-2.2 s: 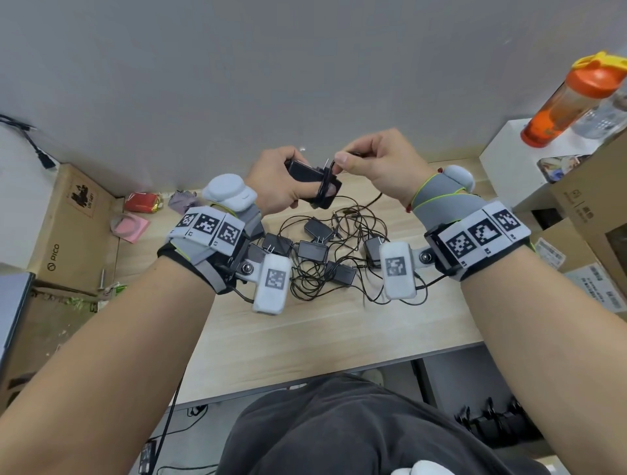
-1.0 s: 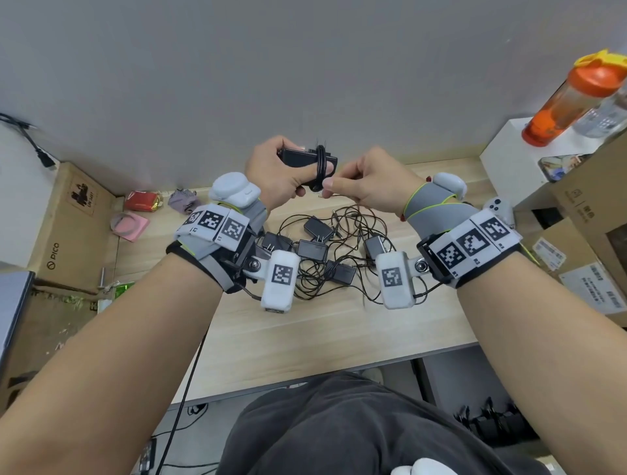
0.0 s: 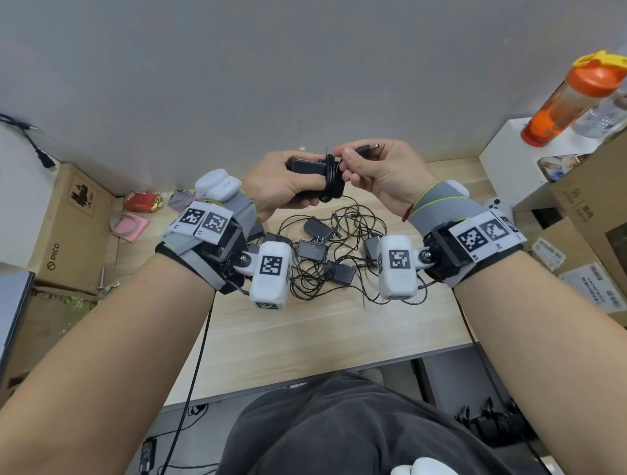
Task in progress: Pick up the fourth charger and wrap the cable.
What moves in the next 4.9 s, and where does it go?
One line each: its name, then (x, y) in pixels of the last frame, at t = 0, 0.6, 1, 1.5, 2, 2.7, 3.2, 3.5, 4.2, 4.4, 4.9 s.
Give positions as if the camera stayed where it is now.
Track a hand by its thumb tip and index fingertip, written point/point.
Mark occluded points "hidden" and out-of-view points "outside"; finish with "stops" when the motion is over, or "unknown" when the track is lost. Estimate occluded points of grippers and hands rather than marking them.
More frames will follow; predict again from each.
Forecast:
black charger with cable: (316, 175) (315, 164) (326, 163) (326, 164) (332, 166) (321, 174) (326, 182) (332, 186) (352, 221) (374, 232) (475, 304)
left hand: (327, 184)/(329, 164) (311, 162)/(307, 157) (320, 166)/(317, 153) (320, 165)/(318, 157) (325, 164)/(326, 161) (318, 152)/(317, 166) (334, 158)/(331, 174) (355, 200)/(336, 189) (369, 235)/(350, 219) (380, 244)/(368, 228) (473, 323)/(458, 297)
right hand: (344, 156)/(338, 155) (323, 176)/(334, 166) (323, 177)/(342, 172) (330, 169)/(345, 153) (343, 157)/(350, 144) (337, 165)/(339, 156) (346, 153)/(353, 154) (344, 155)/(353, 163) (361, 204)/(350, 213) (373, 223)/(367, 226) (469, 306)/(472, 292)

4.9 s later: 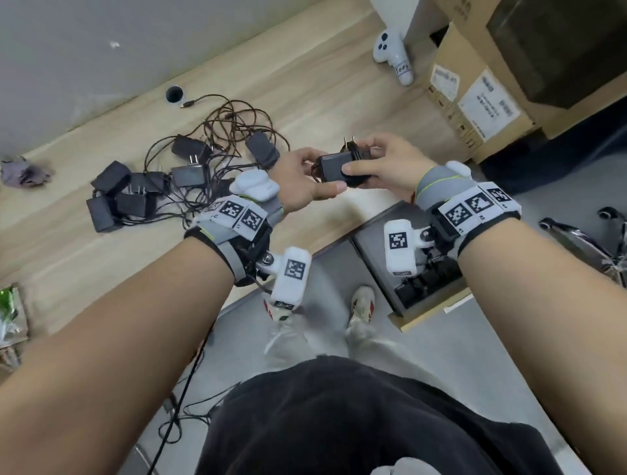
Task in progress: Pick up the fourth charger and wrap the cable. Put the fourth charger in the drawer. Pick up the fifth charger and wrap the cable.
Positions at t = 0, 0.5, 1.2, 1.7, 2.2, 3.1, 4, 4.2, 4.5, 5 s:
black charger with cable: (342, 166) (426, 242) (397, 260) (394, 267) stops
black charger with cable: (224, 188) (224, 188) (224, 188) (224, 188) (224, 188) (224, 188) (210, 162) (166, 111) outside outside
left hand: (345, 189)/(328, 166) (397, 255)/(396, 258) (377, 265)/(370, 267) (373, 264)/(362, 262) (389, 251)/(389, 254) (193, 195)/(185, 194) (175, 173)/(172, 164) (165, 131)/(162, 114) outside/(86, 26) outside
right hand: (342, 172)/(350, 154) (425, 245)/(426, 231) (399, 263)/(400, 248) (394, 272)/(398, 255) (402, 242)/(404, 241) (219, 174)/(223, 182) (203, 178)/(205, 155) (166, 124)/(144, 98) outside (33, 60)/(80, 52)

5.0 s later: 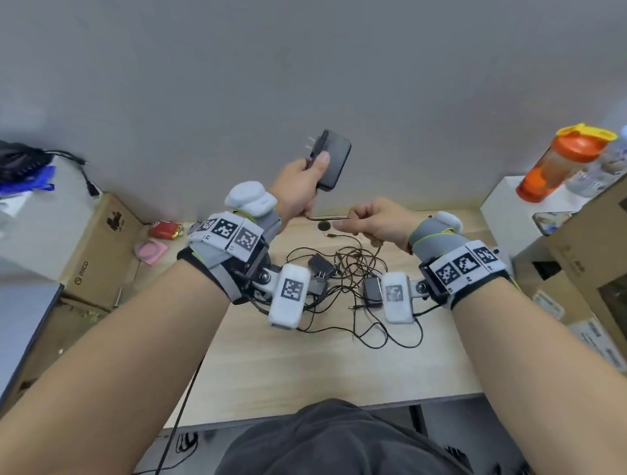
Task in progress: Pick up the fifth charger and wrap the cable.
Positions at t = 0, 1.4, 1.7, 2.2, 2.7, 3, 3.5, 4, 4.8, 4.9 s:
black charger with cable: (330, 159) (328, 193) (331, 195) (319, 199) (307, 196) (314, 209) (331, 215) (315, 180) (319, 213) (322, 215)
left hand: (324, 151)/(321, 176) (326, 188)/(323, 204) (335, 177)/(336, 201) (334, 175)/(320, 197) (329, 192)/(305, 191) (335, 209)/(311, 204) (353, 224)/(330, 215) (335, 176)/(310, 180) (345, 220)/(320, 211) (343, 224)/(321, 213)
right hand: (331, 226)/(357, 231) (346, 178)/(343, 201) (340, 181)/(348, 201) (338, 187)/(339, 211) (340, 206)/(341, 214) (339, 193)/(345, 199) (343, 184)/(345, 195) (327, 205)/(321, 220) (331, 187)/(341, 196) (333, 188)/(346, 193)

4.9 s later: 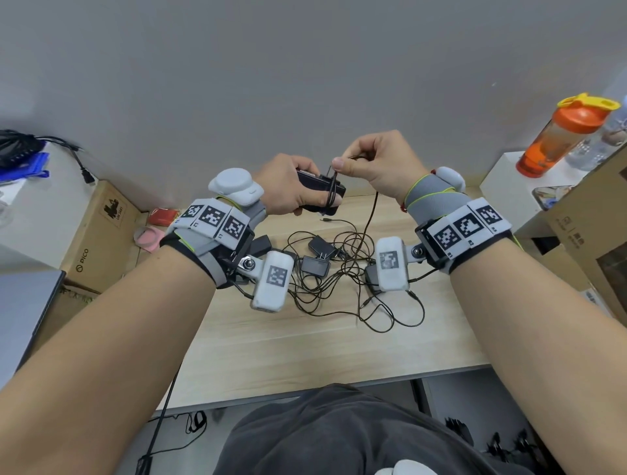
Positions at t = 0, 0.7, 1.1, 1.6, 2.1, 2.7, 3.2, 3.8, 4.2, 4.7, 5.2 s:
black charger with cable: (321, 191) (327, 162) (301, 166) (316, 184) (331, 170) (310, 159) (320, 179) (334, 179) (330, 149) (306, 165) (315, 176)
left hand: (343, 198)/(320, 188) (349, 160)/(319, 158) (324, 160)/(292, 159) (338, 191)/(310, 177) (348, 178)/(322, 164) (331, 153)/(301, 153) (346, 183)/(314, 172) (351, 188)/(327, 170) (352, 147)/(320, 147) (328, 162)/(310, 155) (326, 179)/(318, 165)
right hand: (331, 162)/(344, 167) (335, 175)/(333, 188) (315, 183)/(314, 201) (330, 150)/(334, 160) (343, 143)/(344, 162) (323, 178)/(320, 191) (333, 166)/(337, 169) (348, 149)/(348, 161) (334, 168)/(331, 186) (325, 177)/(329, 185) (336, 156)/(332, 166)

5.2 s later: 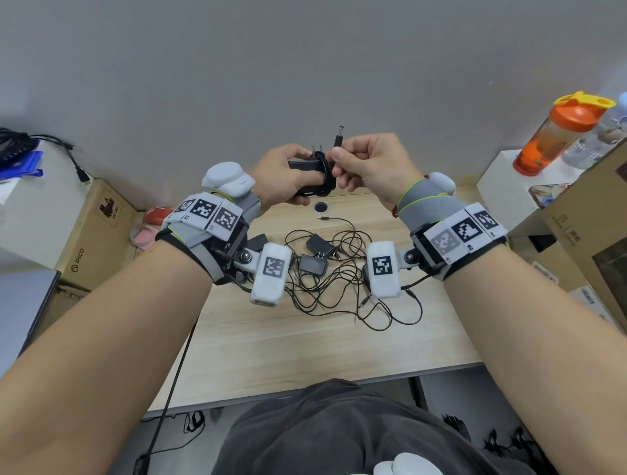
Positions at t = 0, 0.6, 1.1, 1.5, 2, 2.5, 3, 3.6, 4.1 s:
black charger with cable: (312, 174) (318, 168) (320, 167) (312, 169) (312, 180) (318, 187) (326, 186) (329, 198) (352, 242)
left hand: (324, 177)/(316, 163) (316, 166)/(313, 157) (319, 166)/(316, 156) (313, 155)/(313, 166) (321, 145)/(319, 169) (334, 171)/(326, 176) (345, 206)/(333, 193) (343, 213)/(335, 198) (364, 219)/(356, 240)
right hand: (334, 154)/(330, 164) (323, 167)/(331, 189) (327, 165)/(340, 160) (317, 176)/(325, 150) (330, 167)/(329, 161) (343, 161)/(352, 163) (337, 155)/(346, 164) (340, 177)/(351, 184) (367, 218)/(369, 228)

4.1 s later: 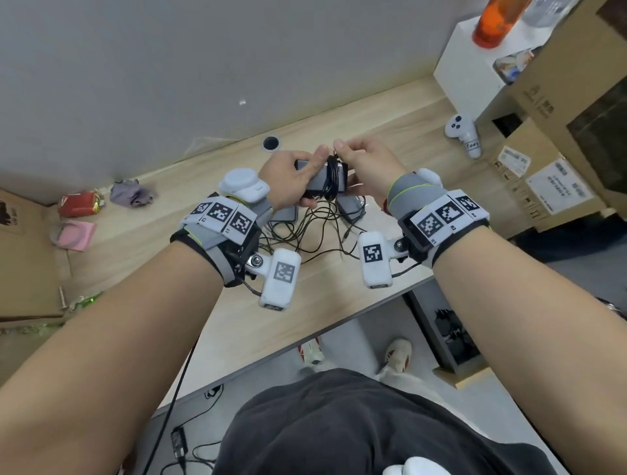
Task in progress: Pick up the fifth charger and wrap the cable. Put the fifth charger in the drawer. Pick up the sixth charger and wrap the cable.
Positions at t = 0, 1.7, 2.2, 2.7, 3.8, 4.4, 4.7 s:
black charger with cable: (323, 177) (475, 302) (466, 309) (476, 314) hidden hidden hidden
black charger with cable: (283, 214) (283, 214) (283, 214) (283, 214) (283, 214) (280, 209) (274, 171)
left hand: (331, 144)/(327, 173) (444, 316)/(441, 317) unknown
right hand: (333, 143)/(337, 154) (480, 303)/(484, 290) (470, 309)/(473, 296) (475, 299)/(476, 294) (289, 203)/(290, 202) (277, 213)/(292, 209) (268, 169)/(280, 164)

